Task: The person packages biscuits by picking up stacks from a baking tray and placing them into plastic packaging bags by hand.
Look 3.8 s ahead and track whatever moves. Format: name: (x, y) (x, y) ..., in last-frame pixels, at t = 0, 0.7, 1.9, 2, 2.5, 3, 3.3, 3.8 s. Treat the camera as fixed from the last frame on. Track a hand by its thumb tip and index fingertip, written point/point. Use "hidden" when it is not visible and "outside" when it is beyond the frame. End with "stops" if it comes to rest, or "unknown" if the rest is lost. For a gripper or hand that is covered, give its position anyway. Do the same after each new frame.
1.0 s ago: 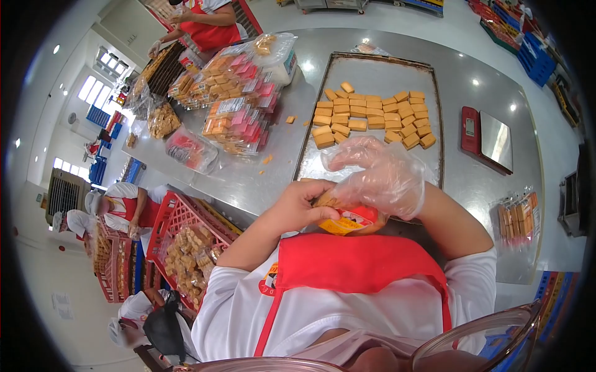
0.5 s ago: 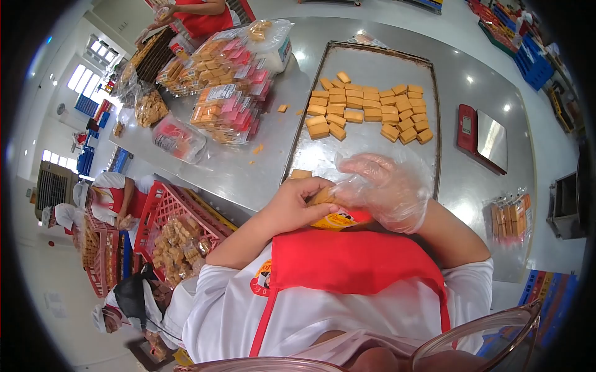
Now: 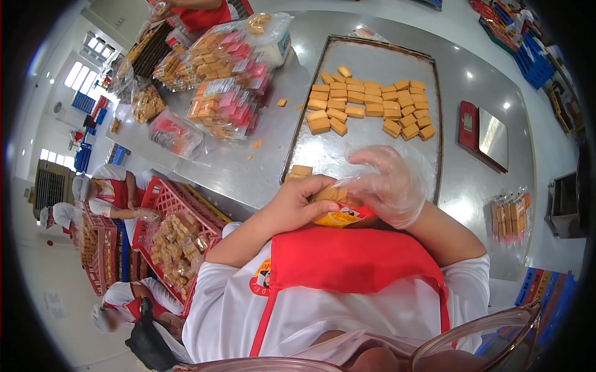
clear biscuit bag with red and yellow label: (339, 206) (327, 207) (318, 215) (316, 218) (309, 194) (318, 195) (320, 197) (334, 205)
small stack of golden biscuits: (340, 128) (340, 126) (345, 150) (348, 151) (346, 162) (341, 199) hidden hidden
single golden biscuit: (335, 123) (339, 121) (349, 141) (358, 133) (361, 133) (361, 133) (361, 133) hidden
left hand: (336, 209)/(337, 189) (307, 210)/(311, 184) (291, 219)/(298, 203) (289, 222)/(297, 207) (291, 205)/(291, 186) (302, 205)/(304, 182) (308, 206)/(309, 186) (326, 210)/(327, 190)
right hand: (356, 193)/(352, 185) (347, 134)/(349, 129) (357, 148)/(361, 144) (365, 141)/(369, 138) (350, 161)/(348, 155) (359, 196)/(351, 187) (355, 197)/(351, 191) (351, 190)/(342, 185)

